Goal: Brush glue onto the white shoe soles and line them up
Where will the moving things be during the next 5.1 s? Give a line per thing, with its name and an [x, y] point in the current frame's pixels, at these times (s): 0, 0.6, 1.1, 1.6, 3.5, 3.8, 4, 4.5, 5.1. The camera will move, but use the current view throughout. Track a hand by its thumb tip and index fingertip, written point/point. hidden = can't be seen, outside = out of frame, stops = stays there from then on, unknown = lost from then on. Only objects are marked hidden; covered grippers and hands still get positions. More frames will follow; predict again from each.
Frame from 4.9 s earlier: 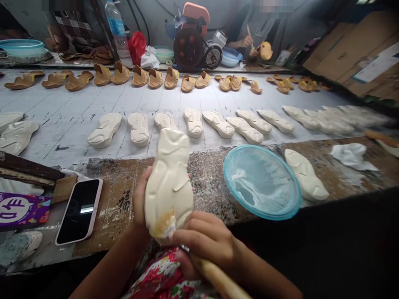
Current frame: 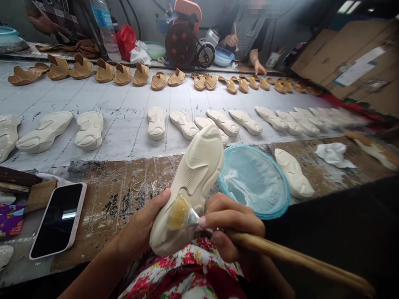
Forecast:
wooden-handled glue brush: [268, 247] [279, 248] [282, 255] [292, 178] [258, 248] [283, 232] [331, 226] [361, 187] [287, 224]
white shoe sole: [188, 189] [196, 183] [192, 185] [166, 200] [196, 166] [201, 183] [207, 188] [246, 191] [206, 171]
left hand: [175, 187]/[195, 199] [189, 190]/[201, 191] [179, 175]/[202, 182] [173, 179]/[191, 173] [179, 160]/[195, 152] [196, 161]/[211, 154] [213, 165]/[224, 160] [237, 173]/[245, 185] [193, 158]/[214, 149]
right hand: [210, 233]/[198, 227] [229, 232]/[219, 226] [231, 235]/[223, 240] [263, 180]/[264, 187] [243, 240]/[232, 231] [283, 242]/[263, 235] [294, 217]/[282, 220] [286, 163]/[283, 159] [260, 209]/[251, 207]

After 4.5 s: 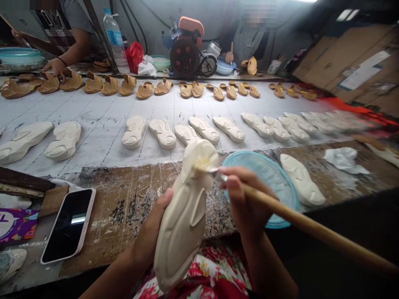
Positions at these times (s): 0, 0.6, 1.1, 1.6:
wooden-handled glue brush: [293, 218] [223, 259] [288, 231] [284, 189]
white shoe sole: [185, 213] [162, 184] [106, 141] [106, 141]
left hand: [177, 190]/[193, 204] [145, 171]/[173, 161] [121, 146]/[127, 141] [141, 129]/[140, 127]
right hand: [224, 180]/[217, 176] [196, 236]/[188, 233] [235, 213]/[229, 210] [264, 192]/[265, 201]

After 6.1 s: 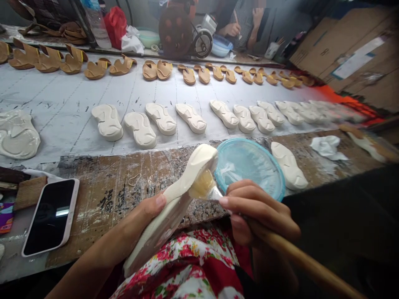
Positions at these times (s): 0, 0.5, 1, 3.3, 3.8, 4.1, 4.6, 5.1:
wooden-handled glue brush: [271, 239] [255, 259] [204, 257] [290, 207] [319, 173] [306, 169] [337, 172] [381, 187]
white shoe sole: hidden [191, 177] [163, 166] [88, 132] [94, 125] stops
white shoe sole: [161, 117] [161, 117] [161, 117] [161, 117] [162, 116] [172, 122] [221, 175] [233, 174]
right hand: [230, 207]/[220, 203] [218, 237]/[207, 233] [185, 250]/[181, 238] [241, 198]/[236, 198] [285, 169]/[279, 177] [280, 169]/[277, 180] [299, 166]/[286, 167] [315, 167]/[318, 158]

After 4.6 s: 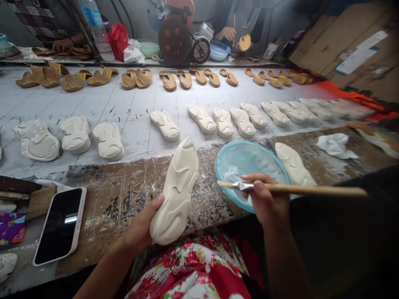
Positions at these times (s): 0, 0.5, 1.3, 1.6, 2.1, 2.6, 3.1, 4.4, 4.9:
wooden-handled glue brush: [292, 189] [309, 225] [301, 237] [302, 247] [305, 240] [270, 255] [317, 172] hidden [288, 235]
white shoe sole: [175, 191] [184, 191] [202, 191] [209, 185] [212, 179] [207, 174] [162, 188] [256, 170] [220, 165]
right hand: [253, 181]/[243, 181] [250, 188]/[242, 180] [247, 212]/[236, 207] [246, 239]/[231, 236] [255, 226]/[245, 224] [239, 243]/[235, 243] [281, 173]/[280, 182] unknown

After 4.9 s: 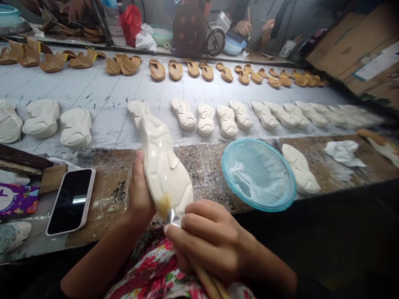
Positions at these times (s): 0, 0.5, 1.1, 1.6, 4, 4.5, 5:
wooden-handled glue brush: [190, 257] [267, 250] [336, 212] [248, 253] [369, 205] [379, 206] [389, 204]
white shoe sole: [165, 166] [171, 184] [205, 186] [180, 171] [131, 122] stops
white shoe sole: [138, 111] [138, 111] [138, 111] [138, 111] [234, 184] [247, 181] [243, 193]
left hand: [140, 150]/[165, 151] [173, 160]/[191, 158] [183, 168]/[202, 171] [157, 152]/[184, 145] [233, 181]/[236, 186] [250, 198]/[246, 186] [240, 181]/[245, 185]
right hand: [172, 242]/[168, 231] [224, 228]/[212, 230] [276, 175]/[267, 165] [213, 239]/[203, 234] [303, 179]/[305, 169] [314, 181]/[317, 175] [321, 180]/[321, 179]

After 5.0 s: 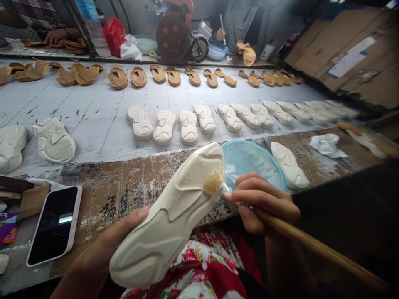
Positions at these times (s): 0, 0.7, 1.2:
wooden-handled glue brush: [287, 233] [279, 172] [291, 234]
white shoe sole: [168, 216] [179, 186] [200, 187]
left hand: [155, 204]/[177, 205] [166, 184]/[187, 183] [185, 186]/[204, 197]
right hand: [237, 199]/[225, 201] [256, 174]/[254, 183] [232, 226]/[222, 223]

